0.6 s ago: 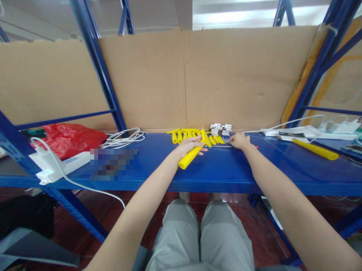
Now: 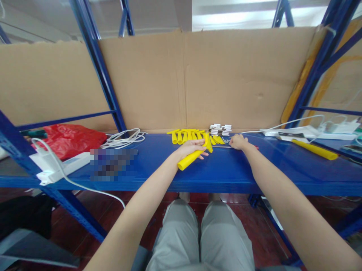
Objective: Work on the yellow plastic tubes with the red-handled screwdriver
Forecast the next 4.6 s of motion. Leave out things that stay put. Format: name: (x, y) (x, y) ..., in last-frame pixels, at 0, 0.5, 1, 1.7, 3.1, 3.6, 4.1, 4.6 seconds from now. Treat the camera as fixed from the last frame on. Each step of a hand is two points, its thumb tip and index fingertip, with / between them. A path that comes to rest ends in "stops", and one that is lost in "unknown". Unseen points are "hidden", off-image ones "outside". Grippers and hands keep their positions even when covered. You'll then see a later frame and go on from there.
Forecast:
left hand: (207, 149)/(208, 139) (207, 149)/(208, 139) (207, 149)/(208, 139) (207, 149)/(209, 139) (201, 141)/(202, 132) stops
right hand: (231, 143)/(229, 145) (230, 143)/(229, 145) (224, 139)/(222, 142) (208, 139)/(210, 140) (214, 130)/(214, 128) (234, 144)/(235, 146) (236, 151)/(239, 151) (237, 149)/(239, 147)

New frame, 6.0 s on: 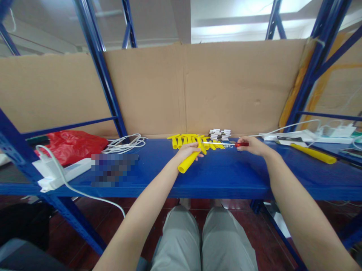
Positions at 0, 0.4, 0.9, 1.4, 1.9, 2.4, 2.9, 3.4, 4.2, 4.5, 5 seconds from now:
red-handled screwdriver: (233, 145) (234, 145) (234, 145) (234, 144) (234, 144) (233, 142) (230, 144) (228, 146) (227, 139) stops
left hand: (201, 151)/(203, 143) (200, 150)/(202, 143) (200, 151)/(202, 143) (201, 151)/(202, 143) (201, 152)/(201, 142) (199, 151)/(198, 143) (197, 151)/(193, 142) (194, 150)/(194, 142) stops
right hand: (235, 148)/(238, 146) (236, 149)/(239, 146) (235, 149)/(239, 147) (235, 149)/(238, 147) (235, 149)/(238, 147) (235, 145)/(237, 144) (233, 146)/(233, 146) (236, 151)/(238, 145) (237, 132)/(241, 134) (237, 135)/(240, 132) (240, 128)/(242, 135)

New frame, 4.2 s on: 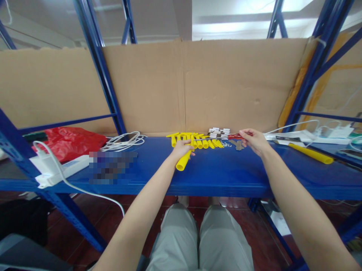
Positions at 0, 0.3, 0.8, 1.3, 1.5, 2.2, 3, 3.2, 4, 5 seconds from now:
right hand: (236, 131)/(240, 133) (236, 134)/(239, 132) (239, 128)/(241, 135) (240, 129)/(240, 129) (240, 127)/(241, 134) (237, 129)/(242, 137) (241, 126)/(241, 130) (245, 122)/(239, 130) (237, 128)/(238, 138) (238, 127)/(243, 136)

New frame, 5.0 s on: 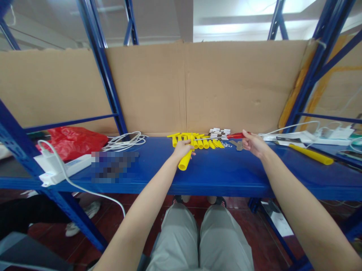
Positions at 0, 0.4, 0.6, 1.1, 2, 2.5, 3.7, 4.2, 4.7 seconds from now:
right hand: (239, 128)/(244, 136) (237, 129)/(243, 139) (236, 130)/(241, 138) (237, 130)/(240, 133) (239, 127)/(241, 136) (237, 128)/(240, 138) (240, 127)/(241, 136) (237, 130)/(238, 136) (240, 127)/(238, 132)

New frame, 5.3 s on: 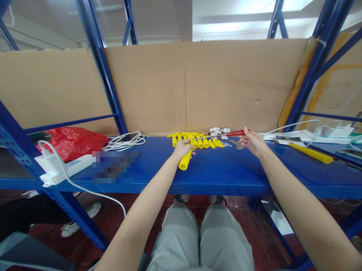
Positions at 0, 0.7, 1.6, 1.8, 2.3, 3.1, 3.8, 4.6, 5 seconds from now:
yellow T-shaped plastic tube: (187, 156) (187, 155) (188, 156) (188, 156) (188, 156) (191, 154) stops
red-handled screwdriver: (225, 135) (226, 137) (233, 147) (232, 148) stops
right hand: (241, 125)/(241, 133) (237, 129)/(240, 136) (245, 142)/(242, 143) (244, 144)/(242, 143) (245, 145)/(240, 148) (241, 142)/(242, 141) (243, 140)/(238, 140) (231, 134)/(230, 136) (222, 129)/(230, 128)

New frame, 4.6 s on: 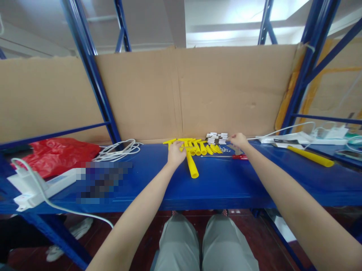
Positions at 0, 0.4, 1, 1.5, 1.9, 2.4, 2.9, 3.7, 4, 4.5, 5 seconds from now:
yellow T-shaped plastic tube: (191, 161) (191, 163) (191, 164) (192, 164) (192, 164) (192, 164) (192, 164) (192, 164) (192, 164) (192, 164) (184, 151)
black-and-white packaging card: hidden hidden hidden (214, 136) (214, 128) (212, 127) (205, 139) (203, 138) (201, 139) (205, 132) (206, 132)
left hand: (182, 148)/(186, 142) (183, 148)/(187, 142) (184, 149)/(187, 143) (185, 149)/(188, 143) (184, 149)/(188, 143) (186, 148)/(191, 144) (196, 149)/(196, 143) (192, 146)/(194, 141) (185, 145)/(188, 147) (195, 158)/(191, 164) (188, 144)/(187, 146)
right hand: (229, 140)/(228, 141) (219, 134)/(227, 133) (218, 134)/(226, 132) (219, 135)/(225, 133) (221, 129)/(225, 128) (219, 124)/(224, 124) (211, 137)/(217, 132) (202, 145)/(206, 139) (202, 142)/(205, 140) (208, 134)/(209, 137) (211, 132)/(211, 135)

